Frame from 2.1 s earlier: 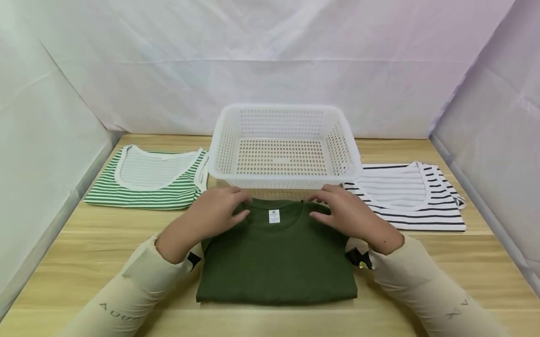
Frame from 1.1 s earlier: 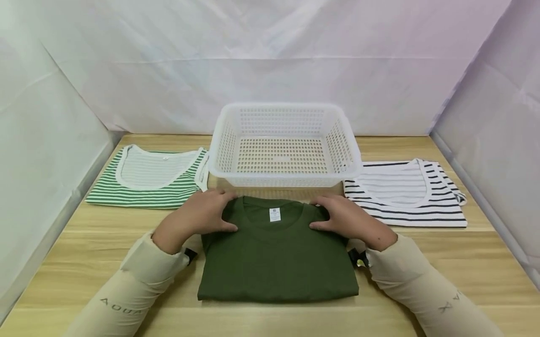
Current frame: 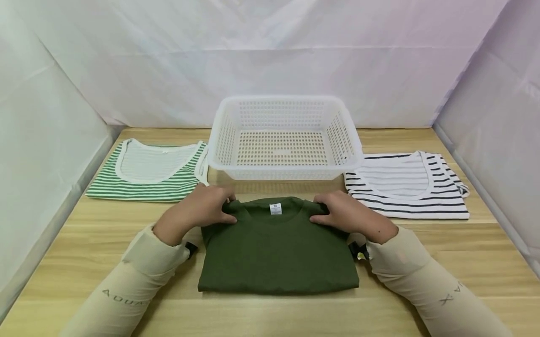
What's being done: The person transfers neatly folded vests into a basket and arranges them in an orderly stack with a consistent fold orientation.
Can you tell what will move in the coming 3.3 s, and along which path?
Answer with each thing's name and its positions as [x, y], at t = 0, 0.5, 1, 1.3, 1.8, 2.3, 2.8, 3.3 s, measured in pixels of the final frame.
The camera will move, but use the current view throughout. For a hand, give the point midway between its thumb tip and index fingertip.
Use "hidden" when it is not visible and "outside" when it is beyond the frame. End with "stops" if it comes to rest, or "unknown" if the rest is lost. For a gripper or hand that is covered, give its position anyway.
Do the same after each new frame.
left hand: [234, 214] [233, 225] [231, 228] [231, 229] [224, 230] [222, 228] [227, 215] [229, 211]
right hand: [315, 219] [315, 220] [316, 220] [318, 223] [322, 226] [325, 224] [321, 214] [321, 212]

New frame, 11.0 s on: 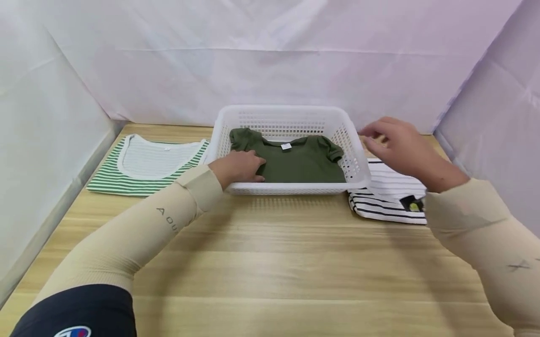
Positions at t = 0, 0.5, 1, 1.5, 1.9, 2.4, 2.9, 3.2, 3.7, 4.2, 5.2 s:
white vest with black stripes: [398, 192] [398, 192] [401, 192] [400, 193] [402, 201] [400, 213] [398, 223] [397, 227] [392, 234] [381, 239] [362, 243]
right hand: [364, 138] [391, 187] [386, 189] [387, 189] [388, 198] [387, 210] [384, 222] [380, 226] [373, 231] [361, 238] [341, 243]

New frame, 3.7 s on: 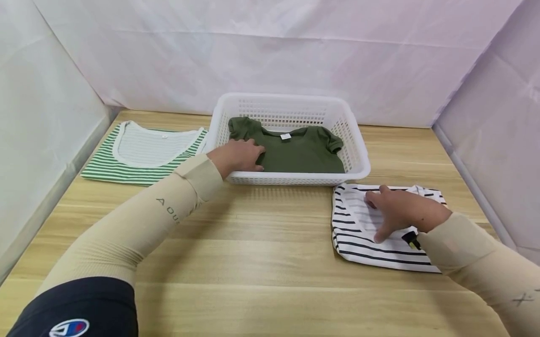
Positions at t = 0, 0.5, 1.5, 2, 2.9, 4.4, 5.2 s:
white vest with black stripes: [391, 227] [379, 231] [361, 234] [354, 235] [338, 235] [320, 232] [318, 232]
right hand: [371, 223] [359, 230] [339, 234] [332, 234] [317, 234] [297, 229] [295, 228]

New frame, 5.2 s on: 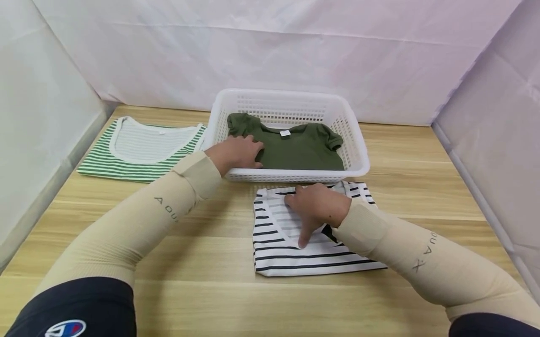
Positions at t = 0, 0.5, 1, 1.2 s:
right hand: [295, 226] [296, 226] [292, 193] [300, 169]

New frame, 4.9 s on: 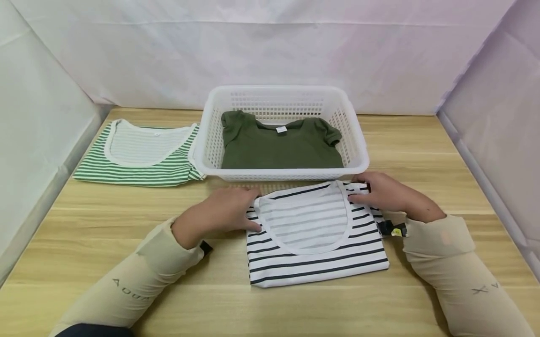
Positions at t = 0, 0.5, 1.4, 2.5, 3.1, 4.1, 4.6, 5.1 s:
white vest with black stripes: [316, 234] [314, 236] [312, 239] [304, 238] [304, 241] [303, 236] [297, 209] [292, 181]
left hand: [259, 215] [261, 220] [258, 223] [249, 224] [249, 235] [242, 233] [249, 202] [238, 169]
right hand: [350, 195] [346, 196] [347, 212] [340, 215] [347, 226] [352, 226] [352, 193] [355, 157]

